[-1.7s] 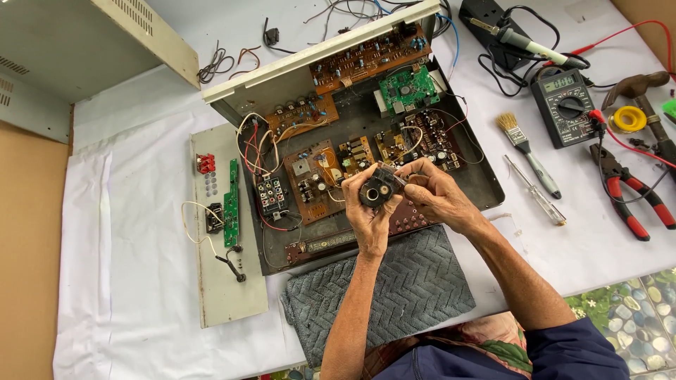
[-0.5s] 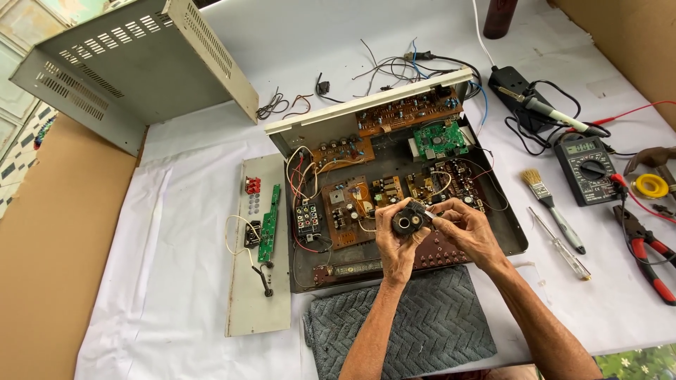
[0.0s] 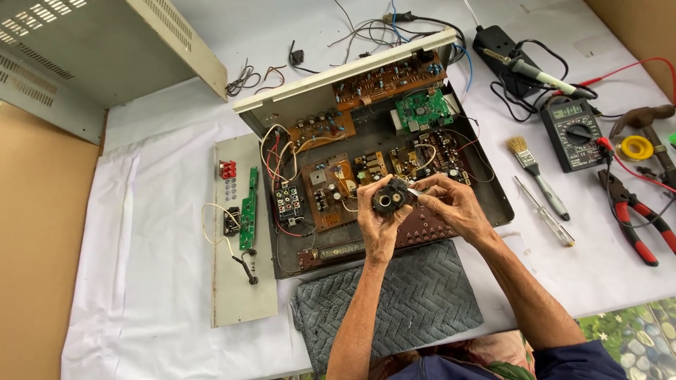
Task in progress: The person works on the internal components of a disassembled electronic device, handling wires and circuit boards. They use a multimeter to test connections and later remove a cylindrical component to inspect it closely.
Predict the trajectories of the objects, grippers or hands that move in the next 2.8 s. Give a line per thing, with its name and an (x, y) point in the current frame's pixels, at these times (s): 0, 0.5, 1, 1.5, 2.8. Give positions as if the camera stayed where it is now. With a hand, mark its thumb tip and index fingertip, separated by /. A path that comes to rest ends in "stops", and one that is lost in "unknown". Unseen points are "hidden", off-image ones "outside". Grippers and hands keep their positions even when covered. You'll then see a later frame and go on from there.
black cylindrical component: (391, 197) (389, 196) (387, 194) (387, 192) (397, 185)
left hand: (413, 206)/(389, 178) (410, 206)/(388, 178) (409, 207)/(389, 176) (399, 200)/(383, 177) (407, 207)/(378, 168)

